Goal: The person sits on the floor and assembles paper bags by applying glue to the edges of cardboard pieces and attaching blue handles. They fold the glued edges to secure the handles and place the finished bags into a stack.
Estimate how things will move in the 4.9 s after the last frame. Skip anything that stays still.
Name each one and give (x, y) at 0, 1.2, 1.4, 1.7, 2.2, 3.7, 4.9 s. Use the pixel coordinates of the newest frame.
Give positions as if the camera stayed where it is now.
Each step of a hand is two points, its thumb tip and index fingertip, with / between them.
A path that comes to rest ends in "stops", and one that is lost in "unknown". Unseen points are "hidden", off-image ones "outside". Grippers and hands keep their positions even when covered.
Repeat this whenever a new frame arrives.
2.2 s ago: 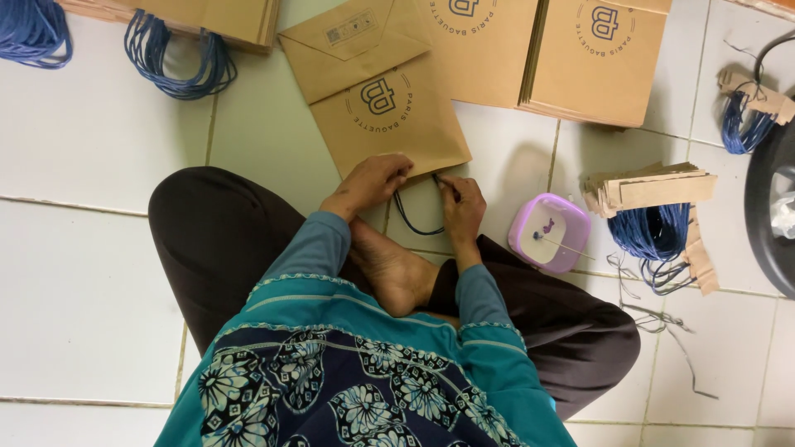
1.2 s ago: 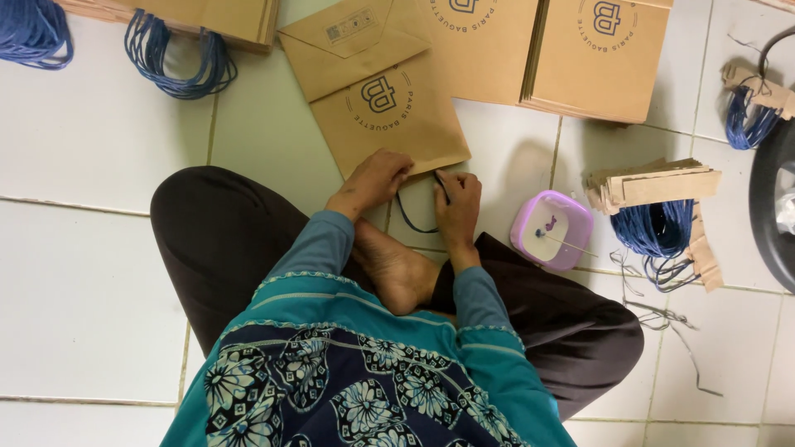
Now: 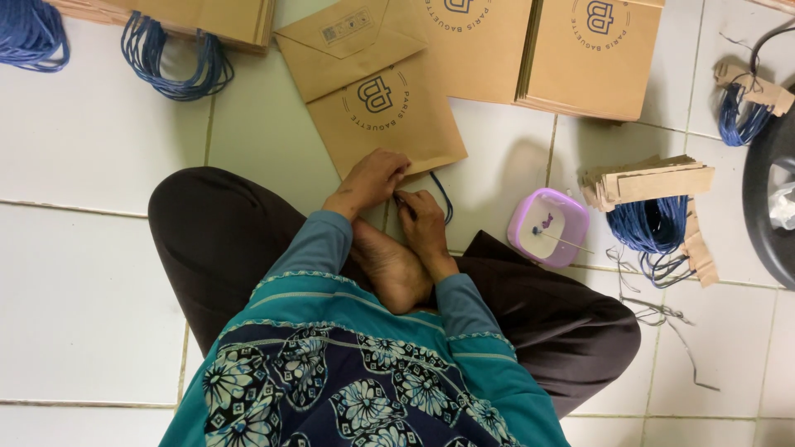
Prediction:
left hand: (403, 176)/(403, 172) (404, 177)/(402, 175) (404, 177)/(401, 174) (405, 177)/(403, 173) (404, 181)/(409, 166) (402, 189)/(414, 181) (359, 147)/(361, 141)
right hand: (401, 204)/(396, 194) (438, 180)/(436, 174) (427, 186)/(429, 177) (398, 203)/(397, 195) (399, 202)/(397, 197) (442, 158)/(429, 150) (424, 137)/(434, 135)

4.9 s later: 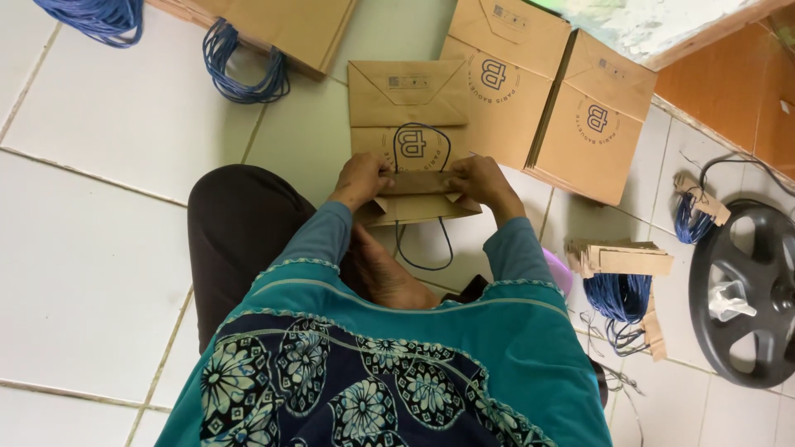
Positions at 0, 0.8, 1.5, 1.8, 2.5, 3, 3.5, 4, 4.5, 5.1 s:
left hand: (389, 180)/(390, 175) (387, 184)/(389, 181) (397, 205)/(399, 197) (396, 234)/(407, 207) (399, 212)/(401, 213) (397, 194)/(400, 192) (393, 193)/(401, 191) (396, 225)/(405, 205) (399, 184)/(404, 180) (436, 200)/(452, 184)
right hand: (446, 183)/(454, 183) (444, 187)/(447, 184) (448, 198)/(444, 192) (448, 212)/(444, 204) (451, 213)/(444, 202) (455, 185)/(455, 181) (451, 185)/(452, 182) (455, 206)/(446, 197) (409, 206)/(403, 188) (404, 225)/(405, 201)

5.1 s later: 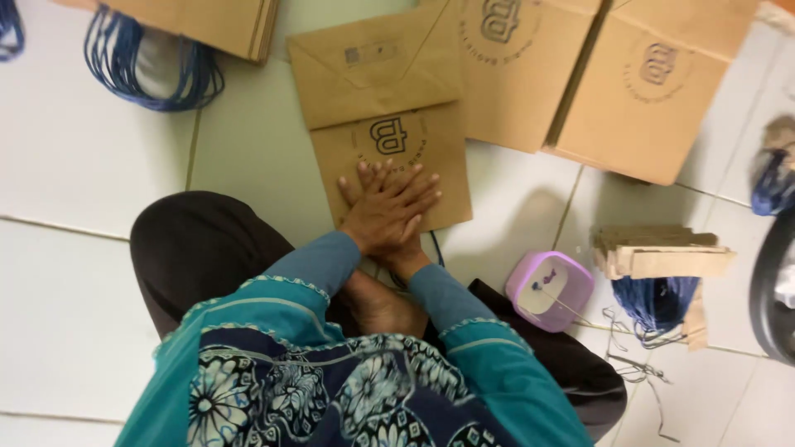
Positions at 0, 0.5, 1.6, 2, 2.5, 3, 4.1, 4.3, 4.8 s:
brown paper bag with blue handles: (383, 128) (383, 127) (403, 118) (409, 118) (452, 94) outside outside outside outside
left hand: (423, 216)/(443, 193) (464, 236)/(476, 212) (366, 210)/(353, 186) (356, 196)/(343, 187) (367, 223)/(366, 187) (100, 35)/outside (134, 41)/(88, 13) (228, 111)/(199, 69) (403, 247)/(415, 231)
right hand: (401, 219)/(402, 189) (448, 262)/(451, 225) (355, 237)/(339, 205) (438, 187)/(449, 181) (528, 213)/(537, 191) (345, 63)/(366, 47) (265, 28)/(297, 18) (307, 145)/(300, 122) (354, 250)/(359, 218)

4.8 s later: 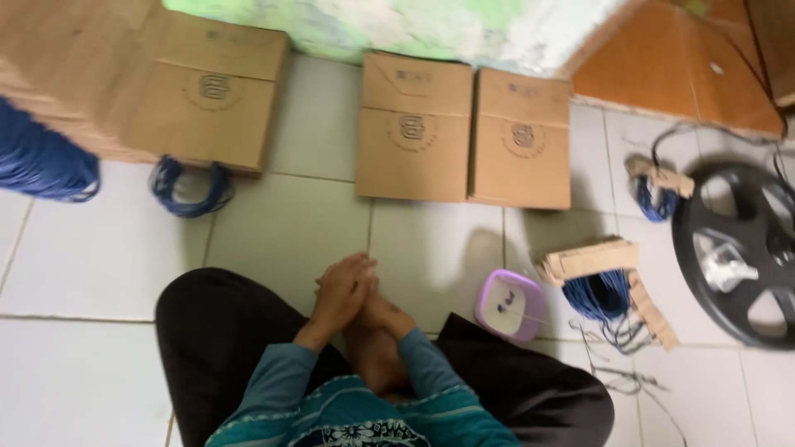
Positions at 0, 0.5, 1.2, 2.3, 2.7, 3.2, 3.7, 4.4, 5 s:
flat brown paper bag: (522, 138) (522, 138) (528, 135) (382, 213) stops
cardboard strip with blue handle: (593, 260) (593, 260) (593, 260) (593, 260) (593, 260) (599, 264) (623, 272) (426, 306) (387, 300)
left hand: (370, 277)/(377, 264) (472, 184)/(464, 170) (487, 181)/(491, 155) (415, 283)/(414, 252) (557, 287)/(570, 257) (562, 276)/(567, 258) (573, 279)/(588, 248) (403, 342)/(395, 302) (384, 300)/(420, 300)
right hand: (335, 303)/(337, 277) (562, 206)/(578, 194) (585, 189)/(590, 173) (477, 291)/(493, 269) (629, 298)/(643, 290) (605, 281)/(621, 279) (643, 292)/(644, 292) (453, 311)/(455, 311) (478, 315)/(474, 310)

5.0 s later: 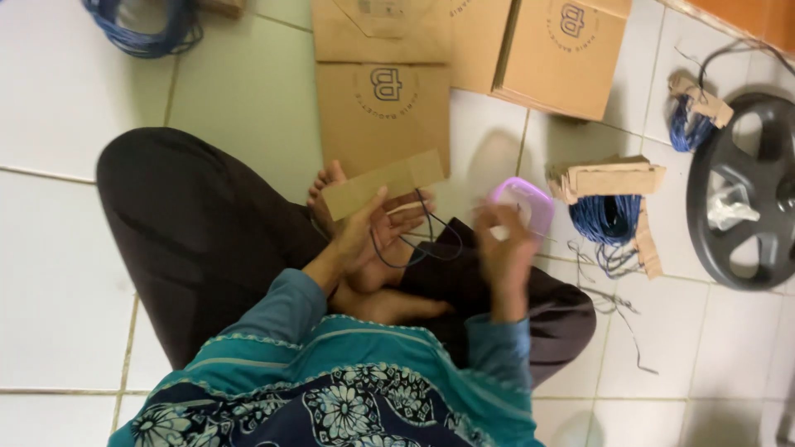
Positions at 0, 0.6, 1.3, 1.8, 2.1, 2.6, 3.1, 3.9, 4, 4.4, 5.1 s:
cardboard strip with blue handle: (383, 185) (398, 192) stops
thin glue applicator stick: (528, 226) (527, 223) (437, 210) (413, 212) (467, 202) (437, 203) (400, 210) (412, 210) (441, 204) (416, 215) (419, 216)
left hand: (381, 182)/(422, 189) (402, 186)/(431, 199) (413, 195)/(431, 199) (419, 198)/(429, 202) (426, 192)/(432, 199) (420, 187)/(433, 196) (426, 183)/(437, 200) (418, 191)/(426, 197) (420, 191)/(425, 194) (419, 204)/(421, 192) (415, 202)/(423, 199)
right hand: (483, 213)/(481, 207) (535, 229)/(537, 227) (454, 223)/(456, 218) (426, 227)/(428, 222) (479, 218)/(480, 216) (452, 223)/(453, 220) (413, 229)/(412, 227) (426, 229)/(429, 227) (454, 223)/(455, 222) (427, 233)/(426, 230) (432, 238)/(433, 234)

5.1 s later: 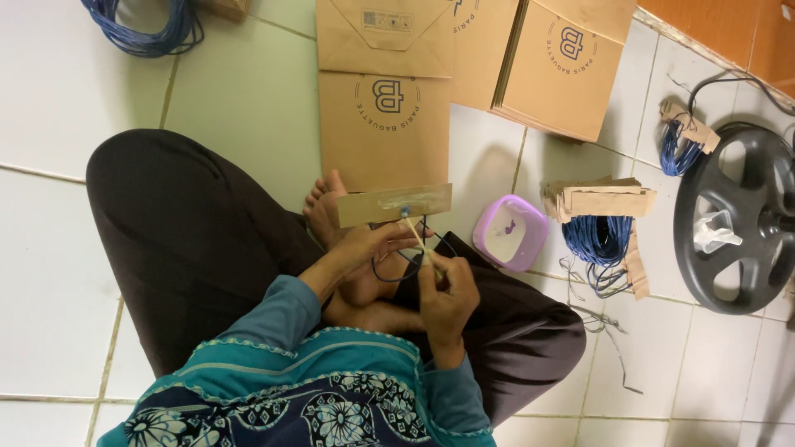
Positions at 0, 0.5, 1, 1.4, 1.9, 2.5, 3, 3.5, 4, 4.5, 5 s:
thin glue applicator stick: (416, 235) (411, 235) (438, 231) (437, 232) (433, 222) (453, 226) (514, 253) (527, 230) (388, 229) (389, 225) (421, 232)
left hand: (412, 220)/(419, 216) (408, 245)/(413, 214) (405, 243)/(421, 215) (403, 237)/(419, 205) (417, 228)/(431, 229) (406, 232)/(423, 226) (409, 245)/(424, 218) (408, 242)/(418, 221) (422, 238)/(419, 229) stops
right hand: (428, 258)/(429, 254) (422, 257)/(421, 251) (450, 252)/(450, 246) (453, 252)/(453, 247) (448, 246)/(449, 242) (462, 248)/(465, 246) (519, 258)/(523, 259) (542, 250)/(543, 247) (404, 240)/(406, 236) (406, 240)/(407, 235) (437, 245)/(438, 241)

